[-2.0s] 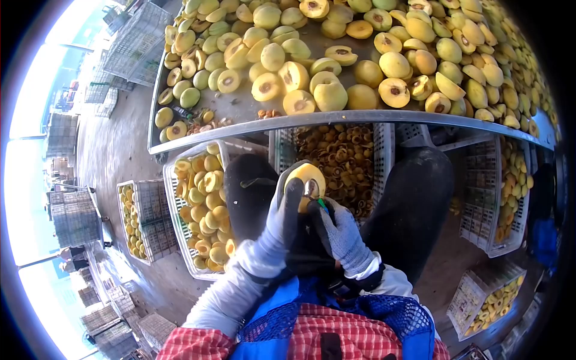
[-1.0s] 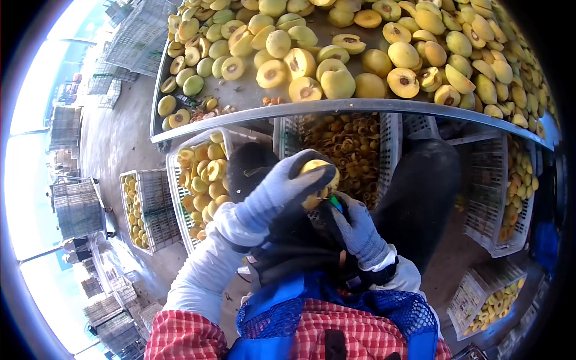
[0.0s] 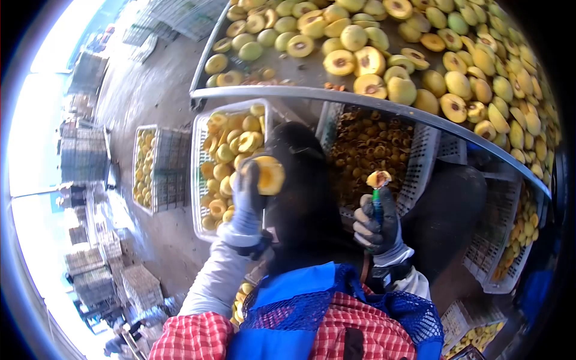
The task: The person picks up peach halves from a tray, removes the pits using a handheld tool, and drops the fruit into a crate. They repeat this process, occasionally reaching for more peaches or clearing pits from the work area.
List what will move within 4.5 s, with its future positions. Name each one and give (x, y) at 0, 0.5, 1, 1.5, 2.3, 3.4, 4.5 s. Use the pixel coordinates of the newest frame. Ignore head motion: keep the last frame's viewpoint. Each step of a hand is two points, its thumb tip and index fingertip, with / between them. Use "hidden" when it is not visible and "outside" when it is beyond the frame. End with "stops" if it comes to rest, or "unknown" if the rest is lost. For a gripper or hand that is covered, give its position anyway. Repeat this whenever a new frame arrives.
green-handled pitting tool: (376, 195) (361, 197) (391, 191) (405, 170) (370, 182) (366, 195) (399, 168)
yellow peach half: (265, 175) (252, 227) hidden hidden hidden hidden hidden
yellow peach half: (339, 63) (339, 63) (339, 63) (355, 77) (367, 155) hidden hidden
yellow peach half: (370, 87) (370, 87) (370, 87) (370, 87) (370, 87) (370, 87) (386, 143)
peach pit with flesh: (379, 179) (361, 180) (393, 173) (406, 152) (376, 171) hidden hidden
left hand: (249, 165)/(257, 158) (255, 240)/(249, 238) (308, 109)/(295, 99) (365, 78)/(356, 62) (373, 148)/(375, 141) (229, 229)/(224, 223) (393, 125)/(389, 125)
right hand: (385, 188)/(370, 208) (369, 189)/(351, 208) (396, 194)/(377, 199) (412, 168)/(385, 175) (360, 197)/(365, 182) (374, 192)/(356, 205) (393, 174)/(396, 169)

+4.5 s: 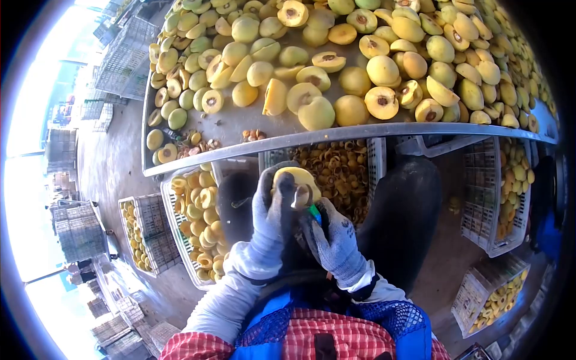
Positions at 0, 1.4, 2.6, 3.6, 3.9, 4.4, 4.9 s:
green-handled pitting tool: (313, 211) (311, 258) (335, 201) (308, 235) (310, 237) (318, 229) (329, 221)
yellow peach half: (297, 186) (311, 226) hidden hidden hidden hidden hidden
large yellow peach half: (275, 96) (275, 96) (289, 96) (287, 213) (293, 212) (299, 207) (311, 203)
peach pit with flesh: hidden hidden hidden (292, 226) (298, 223) (307, 217) (317, 211)
left hand: (287, 175)/(292, 169) (309, 220)/(323, 211) (293, 115)/(276, 87) (273, 219)/(273, 199) (289, 216)/(284, 201) (299, 209)/(292, 199) (305, 206)/(304, 187)
right hand: (306, 221)/(312, 211) (323, 252)/(305, 275) (340, 202)/(321, 219) (296, 244)/(307, 235) (302, 246)/(308, 232) (310, 237)/(309, 225) (318, 229)/(315, 221)

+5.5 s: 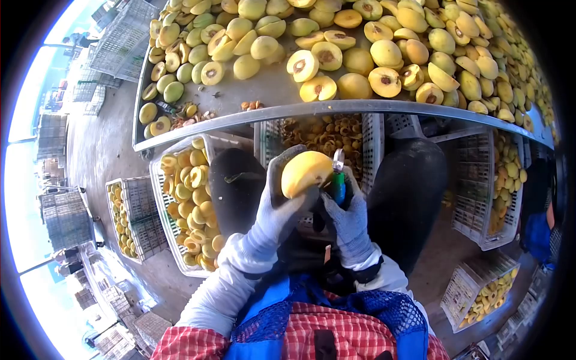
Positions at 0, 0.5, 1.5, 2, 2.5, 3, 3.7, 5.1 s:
green-handled pitting tool: (338, 178) (321, 202) (309, 216) (311, 205) (295, 209) (298, 209) (322, 168) (304, 208)
large yellow peach half: (307, 174) (297, 176) (307, 182) (220, 202) (191, 258) hidden hidden hidden
yellow peach half: hidden hidden hidden hidden hidden hidden (268, 25) (284, 186)
left hand: (307, 191)/(296, 149) (283, 173)/(290, 167) (315, 184)/(310, 161) (198, 200)/(215, 189) (205, 262)/(188, 258) (163, 168)/(151, 155) (276, 40)/(275, 15) (274, 173)/(283, 167)
right hand: (318, 196)/(328, 170) (312, 208)/(318, 202) (321, 209)/(305, 233) (323, 195)/(306, 219) (303, 201)/(289, 224) (302, 204)/(291, 225) (320, 168)/(310, 186) (295, 216)/(303, 207)

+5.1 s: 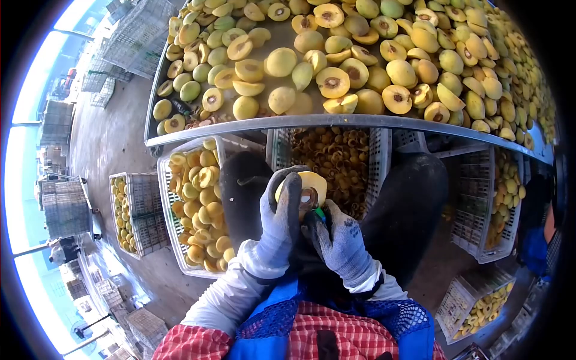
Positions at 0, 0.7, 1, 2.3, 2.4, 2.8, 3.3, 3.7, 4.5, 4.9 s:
green-handled pitting tool: (320, 212) (336, 219) (333, 205) (335, 187) (333, 184) (326, 193) (316, 220) (326, 203) (314, 230) (311, 221)
yellow peach half: (303, 191) (302, 195) (215, 214) hidden hidden hidden hidden hidden hidden hidden
yellow peach half: (246, 108) (246, 108) (246, 108) (254, 105) (261, 106) (297, 186) (301, 213) (308, 189) (318, 200) (212, 194)
peach pit with flesh: (308, 197) (337, 198) (332, 190) (337, 172) (335, 169) hidden hidden hidden hidden hidden
peach pit with flesh: hidden hidden hidden hidden hidden (301, 179) (302, 211) hidden hidden (298, 201)
left hand: (296, 178)/(303, 172) (284, 180)/(302, 179) (203, 213)/(203, 204) (264, 110)/(251, 87) (280, 107)/(271, 85) (291, 168)/(298, 156) (302, 194)/(313, 189) (308, 191)/(304, 169) (315, 202)/(314, 192) (193, 191)/(199, 186)
right hand: (312, 220)/(319, 212) (342, 207)/(328, 236) (344, 198)/(325, 216) (341, 181)/(323, 197) (340, 184)/(319, 199) (314, 204)/(319, 195) (309, 225)/(320, 220) (322, 211)/(322, 199) (321, 217)/(320, 244) (321, 210)/(313, 236)

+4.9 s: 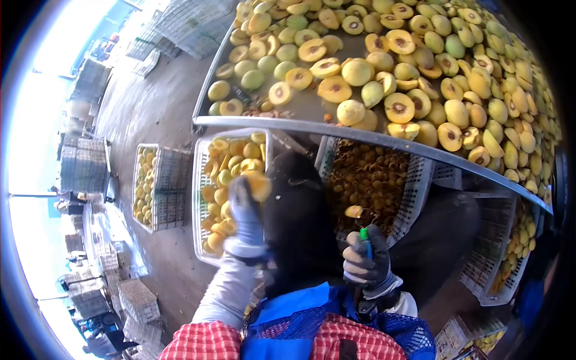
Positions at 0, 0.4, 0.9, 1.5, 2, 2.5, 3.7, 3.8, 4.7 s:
green-handled pitting tool: (364, 234) (365, 215) (391, 197) (380, 221) (353, 235) (372, 225) (378, 213) (374, 220) (364, 226)
yellow peach half: (350, 112) (351, 112) (375, 179) (373, 203) (343, 211) (249, 192) hidden hidden hidden
small yellow peach half: (280, 94) (280, 94) (280, 94) (280, 94) (280, 94) (280, 94) (372, 192) (373, 199) (323, 210)
left hand: (243, 180)/(248, 177) (365, 121)/(351, 94) (396, 163)/(393, 151) (392, 192)/(396, 185) (357, 202)/(362, 201) (257, 189)/(244, 175) (368, 178)/(370, 169) (370, 185)/(372, 176) (312, 197)/(322, 195)
right hand: (373, 225)/(364, 248) (368, 217)/(350, 220) (386, 202)/(387, 196) (384, 226)/(362, 233) (359, 226)/(353, 248) (377, 220)/(369, 234) (374, 221)/(375, 210) (368, 227)/(368, 215) (372, 219)/(364, 239)

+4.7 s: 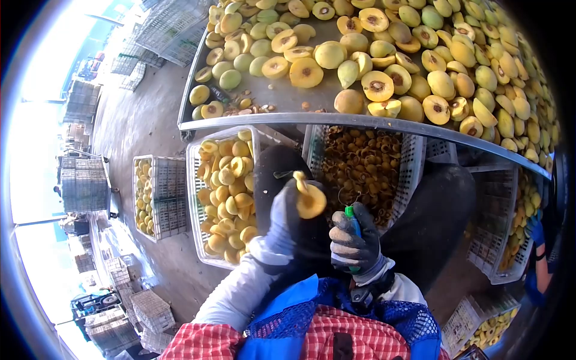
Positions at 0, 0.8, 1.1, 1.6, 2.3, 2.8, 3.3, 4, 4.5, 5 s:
green-handled pitting tool: (349, 212) (374, 187) (390, 184) (370, 207) (374, 209) (374, 184) (389, 182) (370, 214) (359, 218) (327, 207)
orange-yellow peach half: (349, 102) (354, 96) (378, 155) (367, 187) hidden hidden hidden hidden hidden hidden
orange-yellow peach half: (306, 73) (306, 73) (306, 73) (306, 73) (306, 73) (311, 69) (367, 186) (358, 190) (337, 198) hidden
peach pit with flesh: hidden hidden hidden hidden hidden hidden (368, 189) (361, 196) (357, 197) hidden
left hand: (295, 187)/(306, 184) (360, 111)/(342, 86) (384, 166)/(375, 128) (359, 173)/(366, 161) (234, 161)/(221, 149) (320, 87)/(311, 58) (368, 166)/(367, 146) (350, 178)/(353, 163) (313, 180)/(323, 182) (254, 159)/(254, 145)
right hand: (358, 204)/(350, 225) (379, 191)/(362, 200) (382, 185)/(378, 184) (362, 212)/(364, 202) (383, 200)/(365, 223) (376, 184)/(359, 198) (380, 194)/(375, 170) (362, 220)/(363, 208) (370, 206)/(355, 233) (322, 211)/(312, 213)

